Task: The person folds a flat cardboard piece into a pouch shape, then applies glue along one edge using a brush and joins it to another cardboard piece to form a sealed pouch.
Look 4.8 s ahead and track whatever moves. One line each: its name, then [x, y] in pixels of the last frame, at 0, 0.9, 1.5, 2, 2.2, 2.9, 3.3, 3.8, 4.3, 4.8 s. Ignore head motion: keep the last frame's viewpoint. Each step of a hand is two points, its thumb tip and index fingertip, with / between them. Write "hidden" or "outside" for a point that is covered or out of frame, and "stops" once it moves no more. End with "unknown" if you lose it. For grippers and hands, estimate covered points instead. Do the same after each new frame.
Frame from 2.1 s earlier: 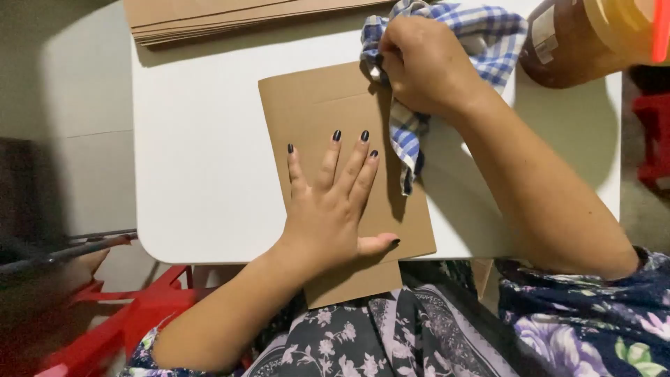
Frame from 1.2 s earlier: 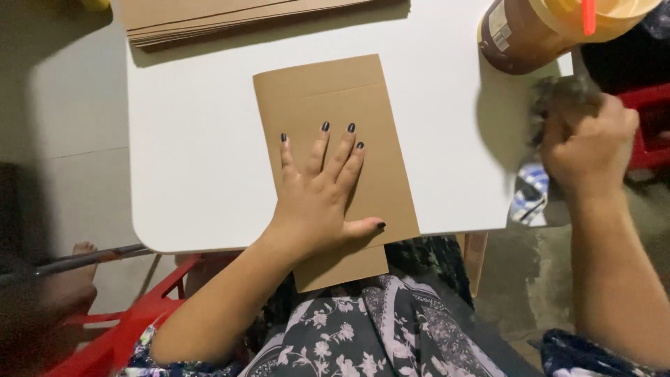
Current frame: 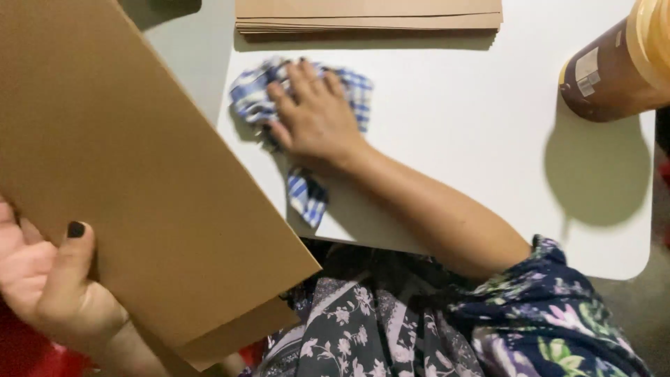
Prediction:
brown cardboard pouch with window: [131, 178] [343, 138] [417, 176] [404, 175] stops
blue and white checked cloth: [298, 115] [434, 68] [546, 29] stops
left hand: [84, 228]/[8, 176] [305, 158]/[280, 116] [385, 198]/[381, 207] [434, 198]/[461, 163] [444, 183]/[463, 153] [450, 181]/[462, 152] [464, 145]/[453, 103] [454, 119]/[458, 103] [438, 113]/[458, 84] [453, 123]/[459, 99]

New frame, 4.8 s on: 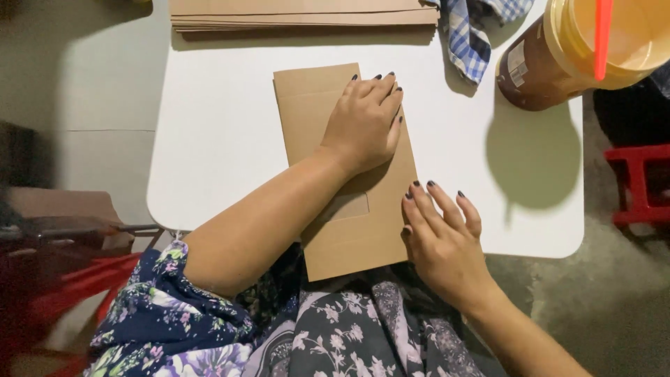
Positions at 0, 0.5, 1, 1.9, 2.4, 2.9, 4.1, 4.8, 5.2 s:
left hand: [396, 119]/[402, 96] [416, 137]/[398, 100] [416, 136]/[399, 98] [417, 135]/[398, 101] [416, 135]/[399, 100] [417, 135]/[400, 96] [423, 288]/[442, 206] [422, 268]/[437, 221] [423, 269]/[439, 232]
right hand: [404, 226]/[404, 197] [427, 254]/[419, 249] [433, 252]/[437, 250] [430, 248]/[425, 251] [431, 254]/[433, 252] [434, 253]/[432, 257] [418, 264]/[413, 256] stops

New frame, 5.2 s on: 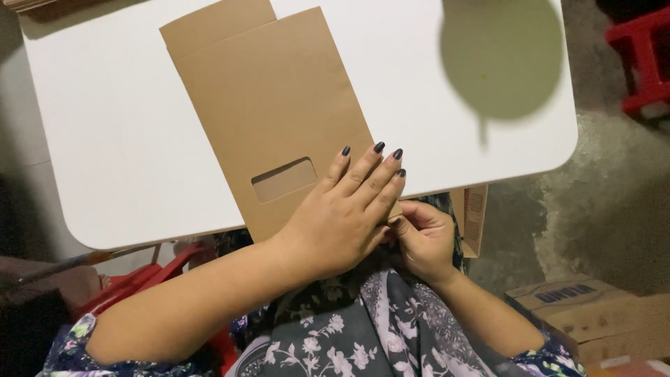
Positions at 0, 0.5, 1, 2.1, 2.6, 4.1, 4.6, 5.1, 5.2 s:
brown cardboard pouch with window: [283, 124] [276, 126] [263, 130] [263, 124] [268, 119] [305, 147] [228, 148] [250, 144] [254, 138]
left hand: [391, 226]/[401, 178] [380, 223]/[386, 195] [353, 220]/[360, 209] [362, 219]/[364, 211] [357, 229]/[359, 217] [327, 268]/[326, 289] [251, 260]/[255, 289] [242, 250]/[263, 243] [246, 246]/[262, 237]
right hand: [392, 216]/[384, 216] [388, 218]/[380, 213] [383, 217]/[377, 208] [379, 212]/[372, 206] [378, 214]/[369, 210] [342, 224]/[344, 235] [327, 226]/[327, 195] [264, 212]/[259, 228] [261, 212]/[254, 231]

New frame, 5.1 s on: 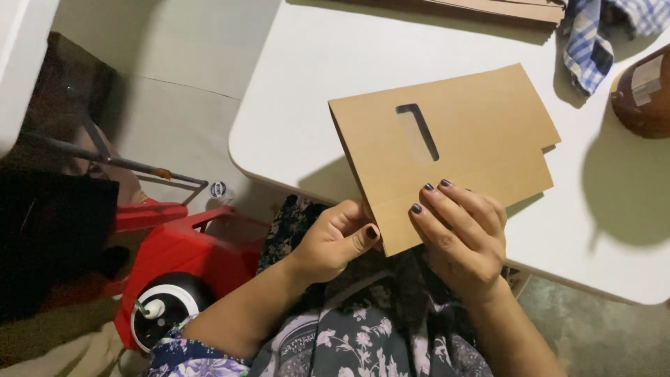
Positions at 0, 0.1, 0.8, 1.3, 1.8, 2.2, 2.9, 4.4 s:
brown cardboard pouch with window: [442, 150] [447, 148] [461, 140] [456, 141] [452, 141] [452, 141] [453, 139] [450, 173]
left hand: [382, 225]/[395, 229] [385, 224]/[396, 224] [380, 220]/[388, 221] [364, 231]/[371, 233] [366, 232]/[371, 229] [367, 232]/[372, 229] [368, 229]/[374, 227] [415, 207]/[408, 147]
right hand: [415, 206]/[410, 215] [412, 204]/[405, 215] [394, 217]/[389, 212] [385, 229]/[376, 211] [379, 231]/[373, 217] [378, 231]/[374, 218] [377, 230]/[374, 217] [459, 218]/[464, 188]

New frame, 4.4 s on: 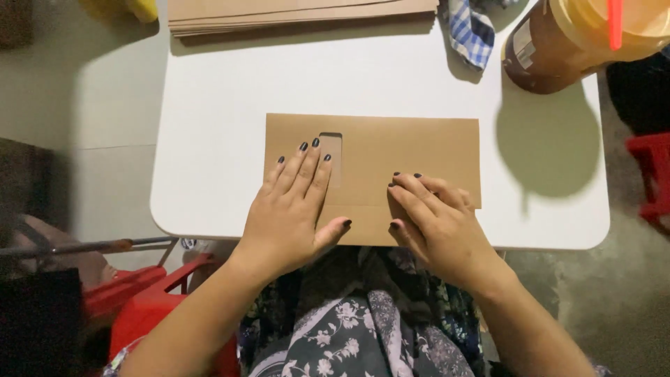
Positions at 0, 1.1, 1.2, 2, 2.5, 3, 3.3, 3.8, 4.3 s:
brown cardboard pouch with window: [372, 178] [384, 194] [386, 194] [385, 192] [378, 189] [361, 124] [356, 64] [339, 107] [341, 69]
left hand: [346, 220]/[326, 163] [341, 106]/[336, 111] [345, 106]/[339, 111] [311, 101]/[298, 112] [319, 109]/[296, 113] [316, 78]/[311, 92] [305, 44]/[304, 53] [290, 10]/[295, 21] [299, 19]/[299, 27]
right hand: [393, 218]/[388, 188] [393, 111]/[390, 113] [398, 107]/[394, 114] [441, 118]/[435, 128] [435, 102]/[447, 121] [459, 40]/[448, 27] [447, 53]/[440, 65] [405, 93]/[401, 106] [411, 90]/[412, 108]

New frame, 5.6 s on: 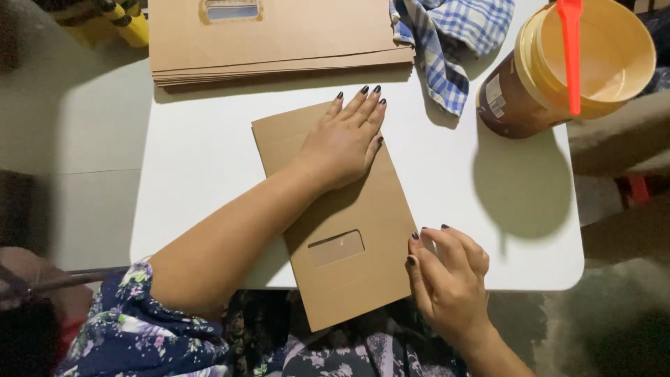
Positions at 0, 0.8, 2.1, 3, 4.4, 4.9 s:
brown cardboard pouch with window: [340, 209] [352, 225] [469, 304] [469, 304] hidden hidden
stack of flat cardboard sheets: [277, 34] [277, 34] [277, 34] [267, 26] [308, 70] [310, 26]
left hand: [381, 138]/[384, 105] [408, 166]/[398, 150] [441, 252]/[448, 212] [315, 85]/[311, 54] [180, 137]/[167, 123] [164, 59]/[164, 30]
right hand: [414, 260]/[412, 243] [426, 318]/[402, 317] [513, 331]/[516, 329] [451, 194]/[448, 178] [412, 132]/[428, 123] [426, 43]/[425, 52]

